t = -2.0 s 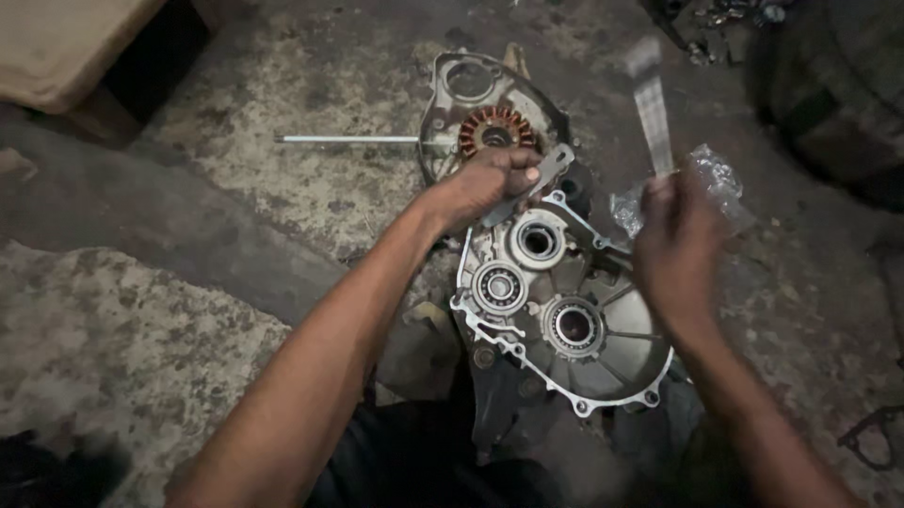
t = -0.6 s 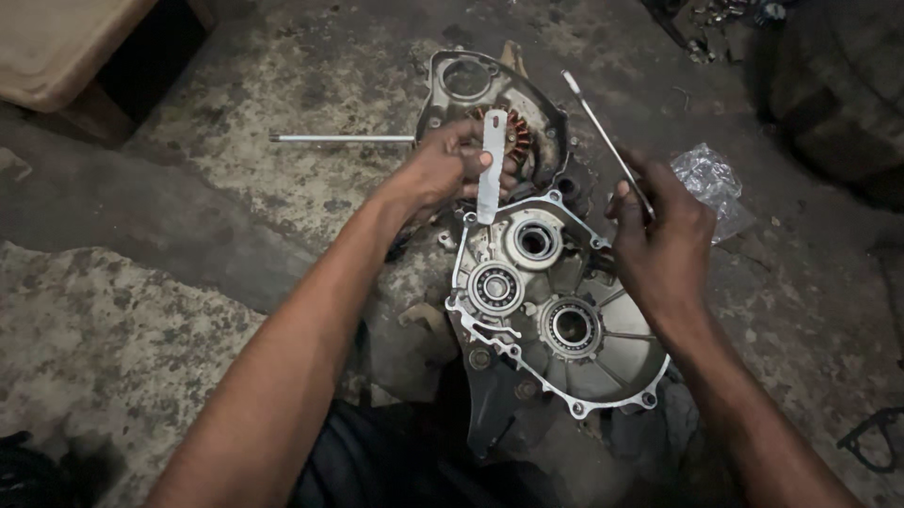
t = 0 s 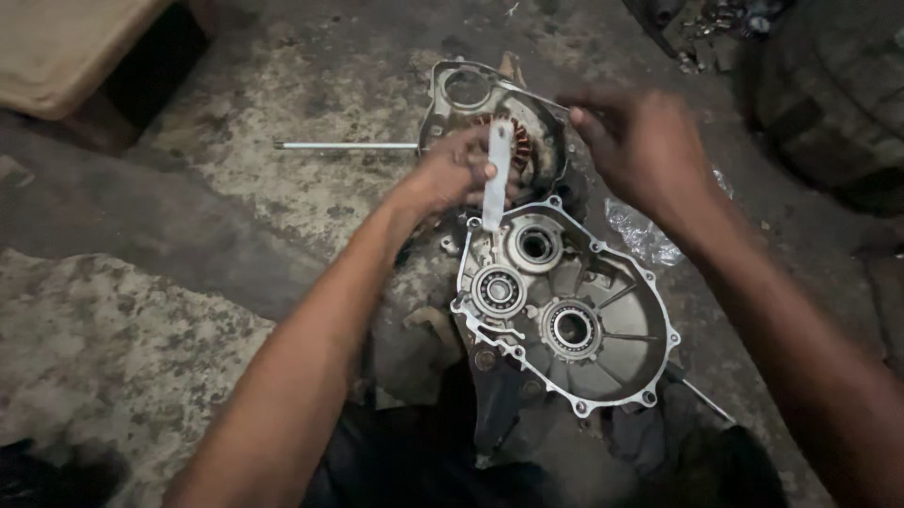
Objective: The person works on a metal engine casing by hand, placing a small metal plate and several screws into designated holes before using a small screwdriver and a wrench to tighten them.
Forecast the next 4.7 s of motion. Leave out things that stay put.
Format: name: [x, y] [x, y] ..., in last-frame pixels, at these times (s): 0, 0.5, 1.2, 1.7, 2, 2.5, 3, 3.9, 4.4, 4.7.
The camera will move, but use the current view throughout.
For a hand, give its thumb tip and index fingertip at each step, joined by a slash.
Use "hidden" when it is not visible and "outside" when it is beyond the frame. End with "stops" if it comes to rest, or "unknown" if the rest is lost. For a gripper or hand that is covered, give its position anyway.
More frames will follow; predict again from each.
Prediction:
flat metal blade with a slot hole: [497, 175] [479, 163] [461, 172] [449, 178] [442, 181] [488, 174] [509, 179] [516, 183] stops
steel open-ended wrench: [565, 109] [565, 127] [511, 280] [525, 286] [496, 289] [556, 239] [565, 237] [582, 229] [576, 235] [601, 173]
left hand: [491, 168]/[503, 135] [496, 156]/[499, 143] [467, 186]/[447, 178] [467, 149]/[461, 153] [444, 148]/[441, 146] [483, 162]/[491, 129] [511, 171]/[526, 139] [513, 182]/[521, 139] [512, 184]/[531, 147] [510, 184]/[530, 152]
right hand: [574, 119]/[567, 94] [582, 131]/[579, 118] [510, 298]/[522, 260] [514, 302]/[510, 298] [494, 306]/[501, 274] [564, 261]/[557, 239] [568, 258]/[570, 239] [577, 257]/[584, 227] [572, 257]/[582, 231] [610, 203]/[612, 169]

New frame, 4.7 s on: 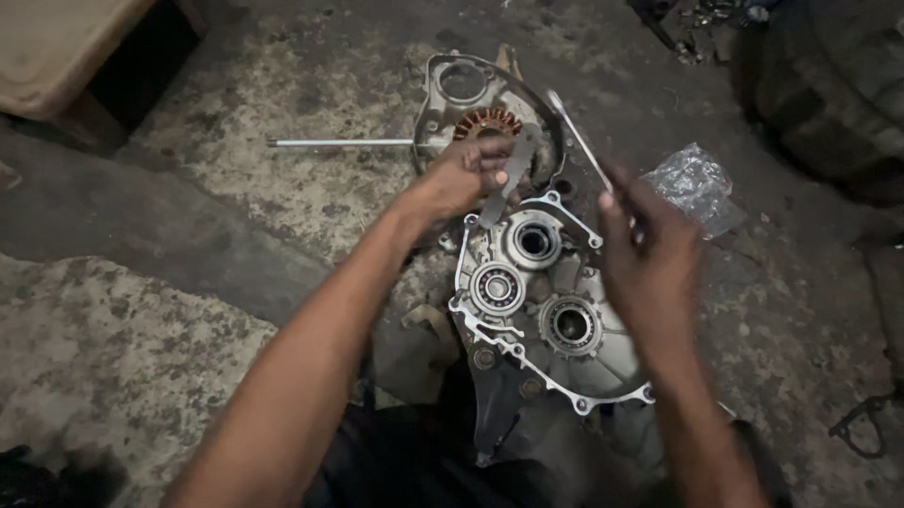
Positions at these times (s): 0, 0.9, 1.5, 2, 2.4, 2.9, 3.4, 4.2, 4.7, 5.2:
flat metal blade with a slot hole: [510, 176] [511, 175] [512, 183] [521, 187] [518, 187] [522, 163] [486, 161] [484, 168] [507, 168] [508, 164]
steel open-ended wrench: [595, 164] [581, 160] [584, 153] [641, 104] [627, 153] [653, 233] stops
left hand: [505, 178]/[524, 145] [508, 177]/[531, 149] [512, 187]/[534, 156] [512, 191]/[530, 161] [511, 189]/[535, 163] [511, 165]/[520, 135] [481, 163]/[484, 143] [483, 176]/[492, 146] [504, 177]/[513, 156] [505, 173]/[512, 154]
right hand: [605, 195]/[607, 160] [597, 171]/[601, 151] [599, 175]/[600, 155] [654, 160]/[657, 120] [644, 170]/[646, 153] [538, 209]/[547, 192] [486, 209]/[490, 196] [488, 210]/[492, 202] [489, 213]/[504, 218] [489, 206]/[502, 216]

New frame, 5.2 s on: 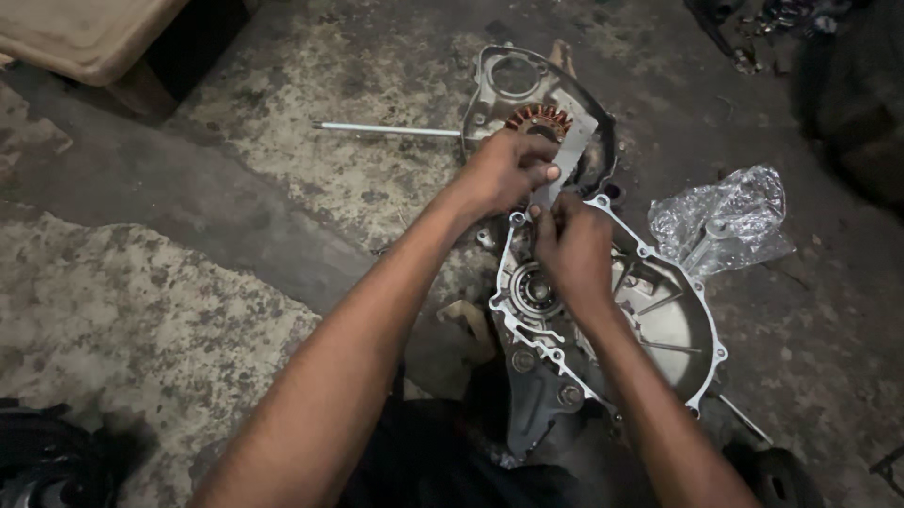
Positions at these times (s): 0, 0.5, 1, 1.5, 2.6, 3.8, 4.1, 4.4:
flat metal blade with a slot hole: [562, 165] [560, 166] [572, 179] [577, 202] [516, 257] [513, 266] [526, 267] [524, 266]
left hand: [557, 174]/[566, 154] [556, 173]/[563, 158] [563, 187]/[567, 170] [499, 198]/[499, 194] [533, 232]/[522, 231] [509, 232]/[498, 240] stops
right hand: [539, 207]/[552, 218] [537, 212]/[552, 222] [535, 213]/[544, 236] [525, 220]/[519, 243] [548, 234]/[539, 215] [512, 268]/[520, 250] stops

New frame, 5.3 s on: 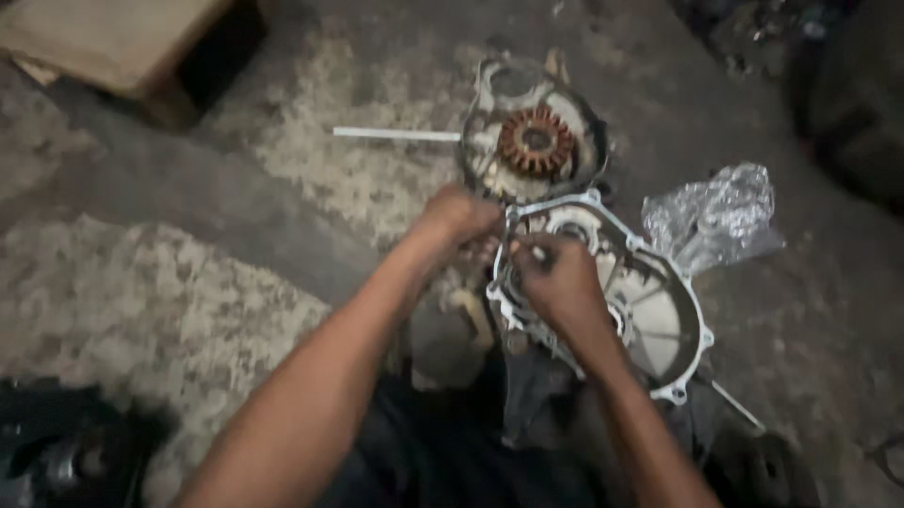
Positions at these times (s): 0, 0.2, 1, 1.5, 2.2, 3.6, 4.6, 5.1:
left hand: [497, 221]/[492, 229] [491, 222]/[490, 229] [501, 222]/[504, 230] [500, 219]/[501, 230] [496, 223]/[491, 232] [493, 211]/[511, 205] [493, 217]/[505, 207] [499, 225]/[503, 204]
right hand: [516, 250]/[519, 242] [502, 247]/[508, 239] [513, 244]/[524, 236] [510, 249]/[517, 242] [507, 241]/[516, 235] [526, 240]/[536, 221] [528, 244]/[536, 223] [526, 247]/[525, 227]

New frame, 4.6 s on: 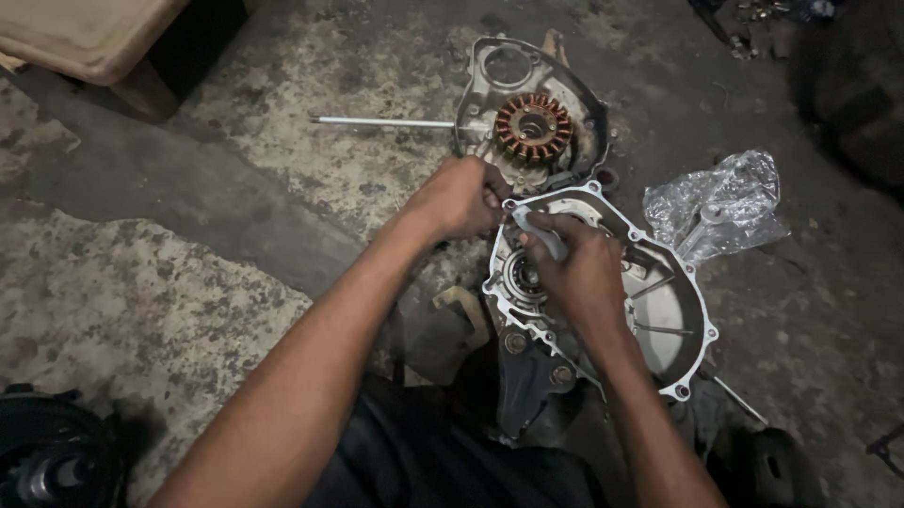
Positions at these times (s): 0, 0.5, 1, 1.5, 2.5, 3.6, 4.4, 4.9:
flat metal blade with a slot hole: [547, 238] [542, 241] [539, 236] [528, 249] [540, 241] [573, 232] [561, 238] [541, 240]
left hand: [489, 209]/[502, 199] [495, 217]/[500, 195] [498, 231]/[489, 228] [496, 229]/[491, 225] [491, 201]/[490, 194] [499, 202]/[497, 204] [375, 142]/[372, 138] [501, 221]/[488, 232]
right hand: [526, 239]/[535, 215] [524, 242]/[523, 220] [518, 240]/[529, 227] [511, 243]/[515, 228] [515, 236]/[520, 219] [552, 241]/[562, 212] [540, 246]/[547, 214] [519, 245]/[522, 231]

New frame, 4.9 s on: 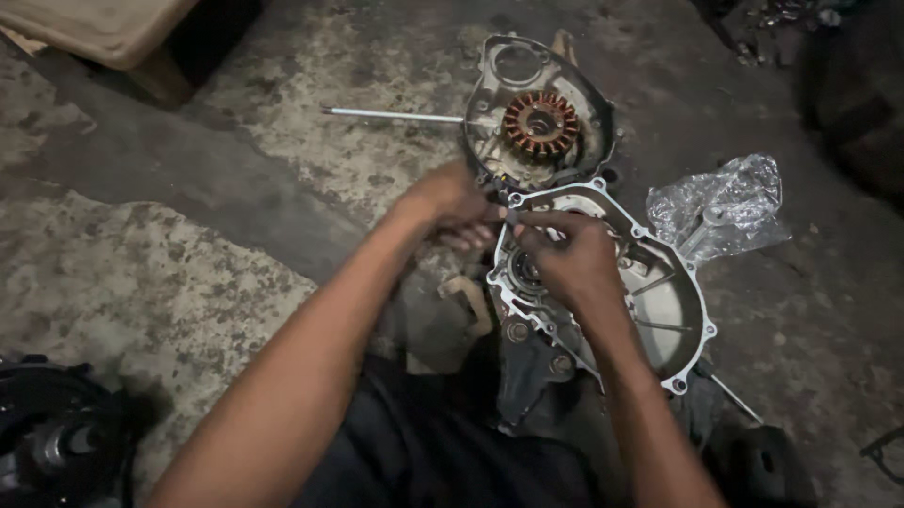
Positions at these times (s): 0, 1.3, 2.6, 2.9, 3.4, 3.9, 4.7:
left hand: [506, 214]/[493, 224] [506, 212]/[504, 220] [507, 205]/[505, 209] [508, 208]/[504, 210] [506, 207]/[504, 212] [513, 204]/[511, 211] [503, 206]/[504, 212]

